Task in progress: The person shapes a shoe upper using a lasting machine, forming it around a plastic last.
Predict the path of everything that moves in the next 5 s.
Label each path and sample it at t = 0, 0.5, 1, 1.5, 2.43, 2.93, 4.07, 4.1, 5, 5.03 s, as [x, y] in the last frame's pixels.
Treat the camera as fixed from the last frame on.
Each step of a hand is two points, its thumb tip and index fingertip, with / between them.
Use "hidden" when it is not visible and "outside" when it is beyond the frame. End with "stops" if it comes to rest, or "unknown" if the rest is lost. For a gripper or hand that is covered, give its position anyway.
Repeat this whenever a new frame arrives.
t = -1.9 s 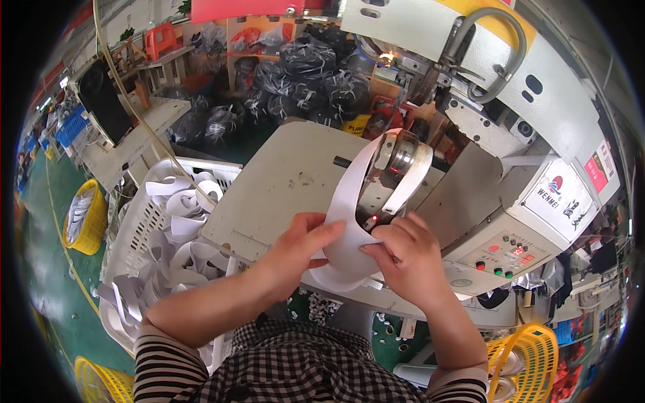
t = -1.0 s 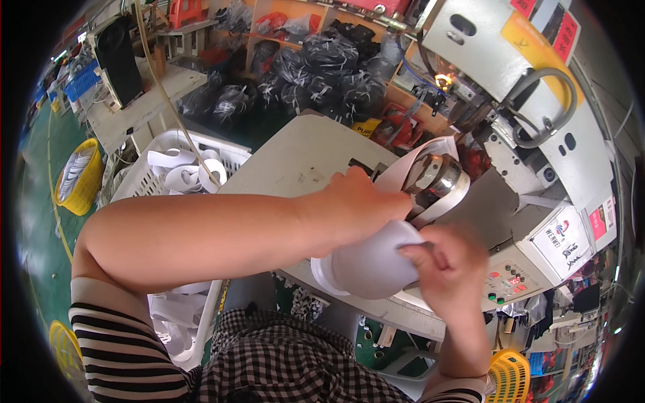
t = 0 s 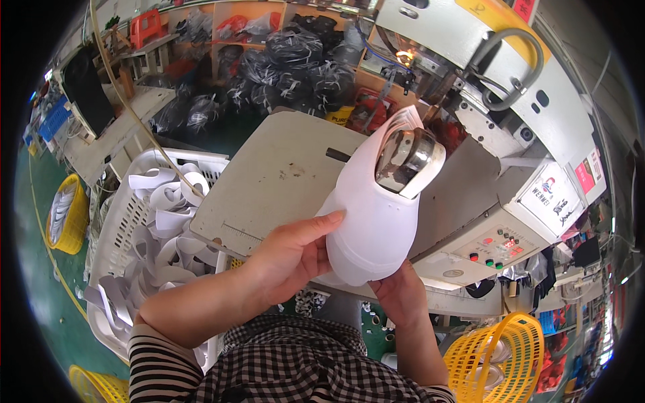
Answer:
small stack of white shoe uppers: [373, 214] [373, 208] [372, 213] [374, 207] [373, 207] [395, 196] [225, 151] [229, 158] [243, 200] [243, 200]
left hand: [340, 211]/[357, 222] [344, 222]/[362, 229] [333, 220]/[331, 215] [325, 210]/[343, 216] [340, 212]/[366, 208] [368, 227]/[384, 221] [230, 207]/[204, 185] [238, 205]/[214, 185] [298, 233]/[305, 234] [298, 230]/[304, 231]
right hand: [406, 252]/[382, 242] [396, 246]/[386, 233] [411, 247]/[383, 237] [425, 217]/[393, 204] [432, 206]/[403, 193] [444, 191]/[417, 168] [412, 261]/[403, 248] [409, 261]/[401, 251] [381, 234]/[361, 236] [378, 235]/[360, 237]

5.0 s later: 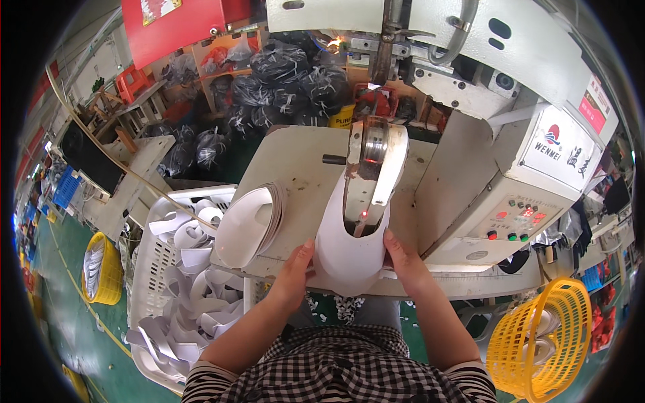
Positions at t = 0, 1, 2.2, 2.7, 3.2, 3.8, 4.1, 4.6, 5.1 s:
thick stack of white shoe uppers: [350, 250] [348, 248] [364, 237] [373, 220] [375, 191] [368, 181] [223, 238] [185, 297] [211, 253]
left hand: [308, 243]/[318, 242] [300, 225]/[318, 227] [337, 257]/[360, 229] [348, 247]/[370, 223] [310, 259]/[372, 229] [323, 246]/[369, 214] [211, 254]/[245, 214] [195, 332]/[191, 299] [253, 261]/[236, 233]
right hand: [389, 232]/[374, 236] [398, 221]/[374, 218] [402, 209]/[387, 195] [418, 184]/[389, 177] [421, 175]/[403, 173] [490, 147]/[433, 102] [305, 257]/[288, 170] [238, 337]/[217, 291] [291, 332]/[278, 322]

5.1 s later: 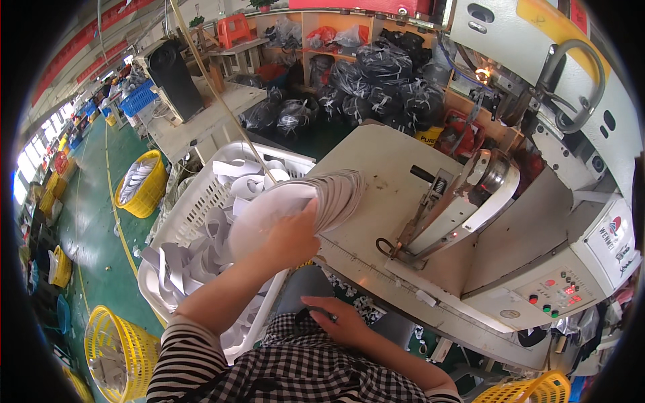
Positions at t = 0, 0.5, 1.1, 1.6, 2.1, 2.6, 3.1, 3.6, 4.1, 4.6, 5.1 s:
thick stack of white shoe uppers: [277, 210] [311, 204] hidden hidden hidden hidden hidden [309, 207] [309, 207] [312, 209] [331, 174]
left hand: [312, 234]/[307, 202] [353, 210]/[336, 201] [494, 130]/[487, 124] [463, 142]/[470, 151] [364, 144]/[375, 148] [385, 144]/[394, 147] [404, 182]/[412, 182] [412, 176]/[419, 163] [145, 259]/[150, 249] [153, 267]/[157, 262] [192, 274]/[158, 264]
right hand: [314, 315]/[307, 300] [366, 318]/[359, 313] [454, 344]/[446, 344] [475, 340]/[466, 338] [528, 301]/[516, 302] [542, 314]/[517, 306] [546, 310]/[519, 304] [522, 334]/[498, 334] outside [318, 238]/[294, 219] [344, 199]/[316, 180]

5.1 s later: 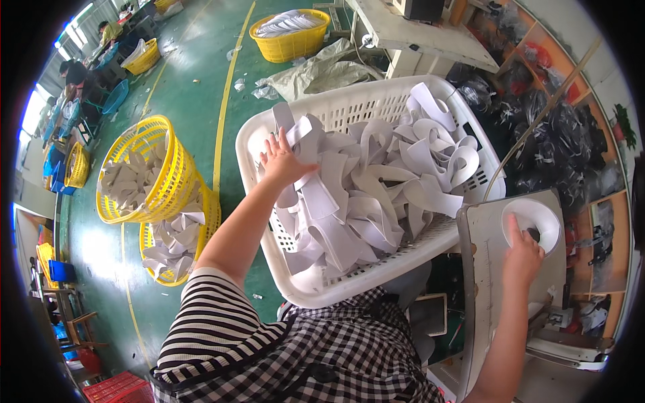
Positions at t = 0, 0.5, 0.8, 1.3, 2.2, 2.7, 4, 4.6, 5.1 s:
bunch of loose white shoe uppers: [310, 166] [326, 154] [413, 242] [424, 226] [406, 301] [462, 364] [508, 300] [564, 303] [558, 285]
white shoe upper: hidden hidden [478, 247] [442, 322] [488, 367] [503, 375] [562, 389] hidden [592, 350]
left hand: [314, 168]/[280, 128] [312, 157]/[296, 118] [396, 308]/[418, 244] [408, 203]/[417, 186] [427, 307]/[436, 283] [454, 374]/[473, 360] [589, 320]/[566, 354] unknown
right hand: [516, 250]/[517, 216] [462, 264]/[482, 230] [456, 260]/[466, 233] [461, 329]/[467, 320] [515, 382]/[524, 364] [509, 361]/[515, 346] [555, 392]/[576, 371] unknown

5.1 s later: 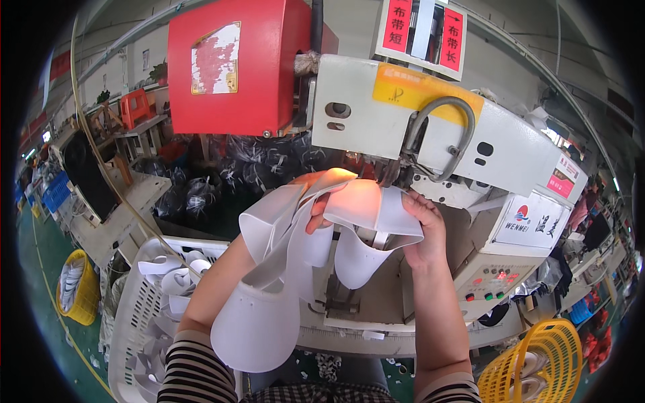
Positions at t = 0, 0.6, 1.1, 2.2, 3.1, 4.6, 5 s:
bunch of loose white shoe uppers: [270, 272] [271, 288] [278, 290] [306, 366] [273, 381] [242, 378] [243, 380]
white shoe upper: [369, 227] [368, 241] [370, 248] [320, 303] [320, 303] [338, 306] [328, 313]
left hand: [326, 179]/[347, 185] [329, 209]/[331, 222] [335, 208]/[340, 217] [281, 308]/[303, 321] outside/[270, 345] [190, 329]/[224, 366] [195, 326]/[226, 362]
right hand: [407, 198]/[402, 190] [411, 202]/[399, 214] [409, 206]/[401, 212] [330, 359]/[331, 346] [272, 390]/[267, 360] [357, 346]/[339, 341] [347, 346]/[338, 341]

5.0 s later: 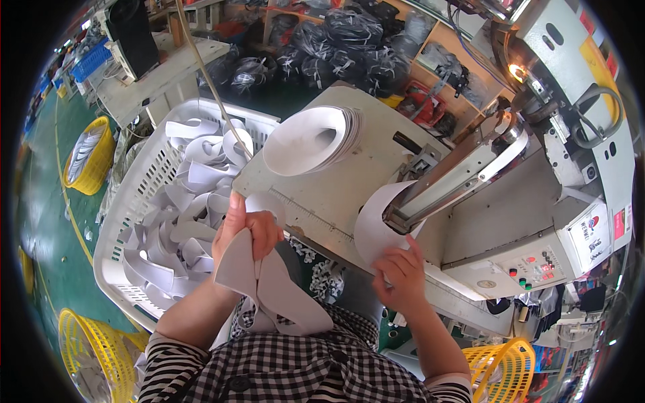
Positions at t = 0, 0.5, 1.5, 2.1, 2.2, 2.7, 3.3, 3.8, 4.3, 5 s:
bunch of loose white shoe uppers: [264, 282] [273, 290] [379, 161] [389, 143] [395, 141] [380, 158] [372, 165] [333, 207] [296, 260] [299, 266]
white shoe upper: [381, 227] [388, 240] [388, 240] [388, 240] [388, 240] [388, 240] [388, 240] [388, 240] hidden hidden
white shoe upper: hidden hidden [493, 178] [477, 150] [481, 153] [468, 169] [454, 183] [417, 204] [381, 232] [393, 226]
left hand: [224, 197]/[249, 254] [235, 200]/[264, 262] [492, 128]/[478, 126] [467, 95]/[464, 103] [472, 98]/[471, 111] [459, 97]/[450, 129] [454, 111]/[443, 127] [422, 158]/[410, 180] [370, 207]/[354, 211] [255, 161]/[284, 232]
right hand: [379, 271]/[375, 262] [301, 287]/[302, 271] [517, 181]/[512, 176] [516, 144]/[510, 140] [521, 148]/[508, 136] [515, 150]/[498, 142] [505, 154]/[492, 157] [467, 191]/[452, 184] [422, 222]/[423, 214] [318, 263]/[338, 239]

